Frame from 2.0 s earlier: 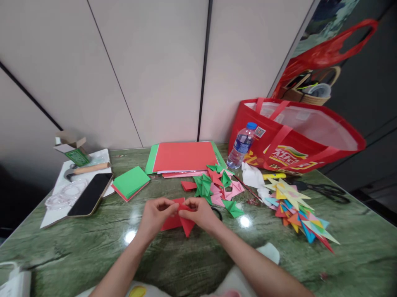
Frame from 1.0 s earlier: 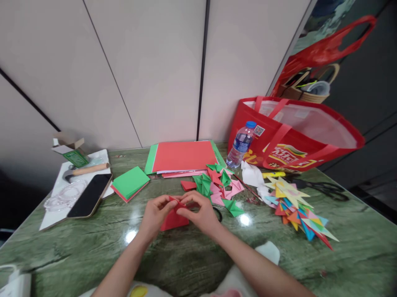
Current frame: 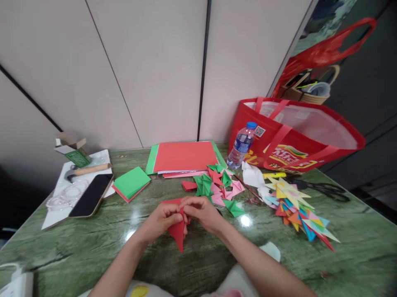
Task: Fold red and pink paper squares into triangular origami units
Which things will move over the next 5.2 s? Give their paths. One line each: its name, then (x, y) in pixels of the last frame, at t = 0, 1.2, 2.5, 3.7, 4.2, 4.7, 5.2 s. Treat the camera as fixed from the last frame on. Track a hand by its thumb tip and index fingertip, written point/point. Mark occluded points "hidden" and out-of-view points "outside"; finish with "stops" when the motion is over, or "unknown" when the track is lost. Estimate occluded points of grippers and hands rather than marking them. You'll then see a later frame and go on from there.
red folded origami unit: (178, 229) (178, 227) (183, 220) (180, 217) stops
left hand: (185, 216)/(185, 223) (185, 212)/(186, 222) (183, 212)/(186, 208) (182, 204)/(182, 212) (183, 207)/(177, 214) stops

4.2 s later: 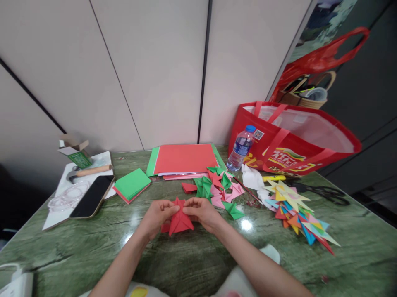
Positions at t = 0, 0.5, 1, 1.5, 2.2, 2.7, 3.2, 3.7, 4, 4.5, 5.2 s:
red folded origami unit: (180, 219) (181, 219) (180, 218) (178, 215) (177, 214) (177, 213) (178, 208) (181, 206) stops
left hand: (183, 208)/(177, 215) (182, 208)/(178, 218) (183, 208)/(177, 218) (181, 208)/(180, 209) (183, 212)/(180, 212) (183, 214)/(181, 211) (185, 217)/(182, 214) (182, 215)/(187, 207) (186, 213)/(184, 207) (184, 213)/(186, 208) (187, 210)/(183, 203)

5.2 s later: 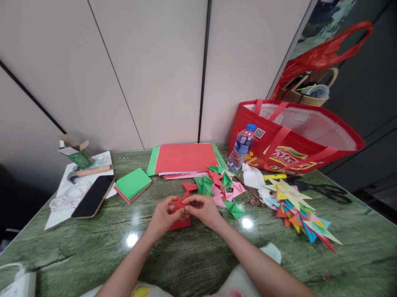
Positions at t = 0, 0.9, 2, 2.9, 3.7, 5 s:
red folded origami unit: (179, 204) (179, 203) (181, 206) (177, 251) (177, 251) (177, 197)
left hand: (188, 210)/(184, 202) (186, 209)/(181, 192) (189, 219)/(187, 198) (186, 210)/(188, 202) (178, 202)/(180, 202) (171, 192)/(180, 194)
right hand: (185, 209)/(182, 204) (185, 209)/(183, 205) (185, 204)/(183, 206) (182, 214)/(179, 212) (181, 229)/(174, 220) (187, 203)/(186, 202)

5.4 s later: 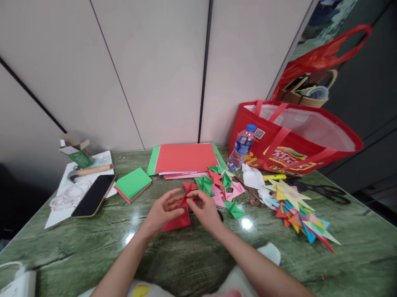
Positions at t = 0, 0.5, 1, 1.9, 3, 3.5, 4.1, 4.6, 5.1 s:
red folded origami unit: (185, 196) (178, 209) (178, 208) (173, 211) (181, 214) (177, 211) (183, 217) (186, 216) (179, 216)
left hand: (184, 211)/(182, 190) (178, 199)/(180, 193) (178, 200)/(178, 190) (178, 201)/(176, 192) (183, 211)/(184, 199) (182, 205)/(186, 194) (181, 205)/(182, 202) (181, 206)/(181, 203) (181, 204)/(181, 208)
right hand: (189, 201)/(187, 198) (185, 212)/(182, 204) (184, 208)/(182, 203) (188, 211)/(179, 203) (186, 210)/(184, 202) (184, 209)/(180, 199) (185, 206)/(185, 200) stops

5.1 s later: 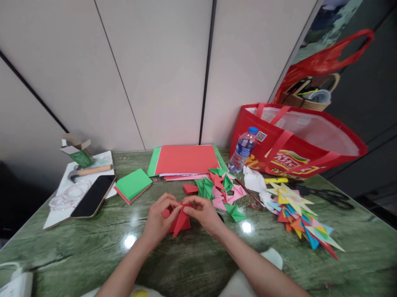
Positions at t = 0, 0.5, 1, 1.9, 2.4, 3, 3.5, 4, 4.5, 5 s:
red folded origami unit: (179, 219) (175, 209) (178, 206) (185, 210) (184, 209) (183, 206) (204, 184) stops
left hand: (181, 206)/(182, 211) (180, 207)/(183, 207) (182, 209)/(178, 190) (185, 211)/(184, 214) (187, 209)/(183, 212) (185, 209)/(179, 212) (178, 230)/(178, 202) (179, 233)/(181, 204) (179, 232)/(180, 207) (181, 218)/(184, 213)
right hand: (184, 210)/(184, 204) (184, 207)/(185, 205) (186, 209)/(186, 203) (183, 212)/(184, 212) (184, 210)/(185, 208) (180, 212)/(180, 214) (202, 190)/(202, 195) (188, 203)/(187, 203) (190, 213)/(183, 208) (182, 220)/(178, 216)

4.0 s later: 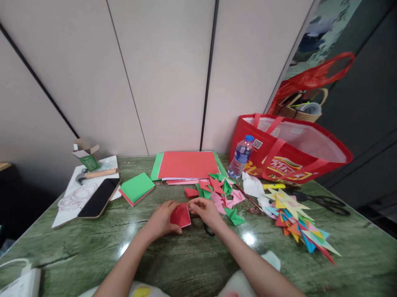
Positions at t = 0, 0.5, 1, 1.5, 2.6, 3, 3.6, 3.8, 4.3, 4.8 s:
red paper square: (180, 215) (179, 215) (178, 215) (176, 203) (185, 205) (185, 206) (185, 206) (185, 206) (186, 207) (186, 209)
left hand: (180, 234)/(183, 206) (181, 232)/(182, 209) (183, 218)/(186, 214) (164, 189)/(165, 184) (182, 204)/(183, 198) (182, 204)/(182, 197) (182, 205)/(182, 199) (182, 204)/(182, 199) (183, 204)/(182, 201) (185, 206)/(185, 202)
right hand: (190, 205)/(189, 205) (192, 215)/(184, 210) (184, 221)/(180, 217) (187, 211)/(187, 202) (189, 206)/(189, 198) (188, 207)/(189, 199) (188, 207)/(189, 200) (188, 207)/(190, 199) (190, 204)/(192, 201) (190, 205)/(187, 204)

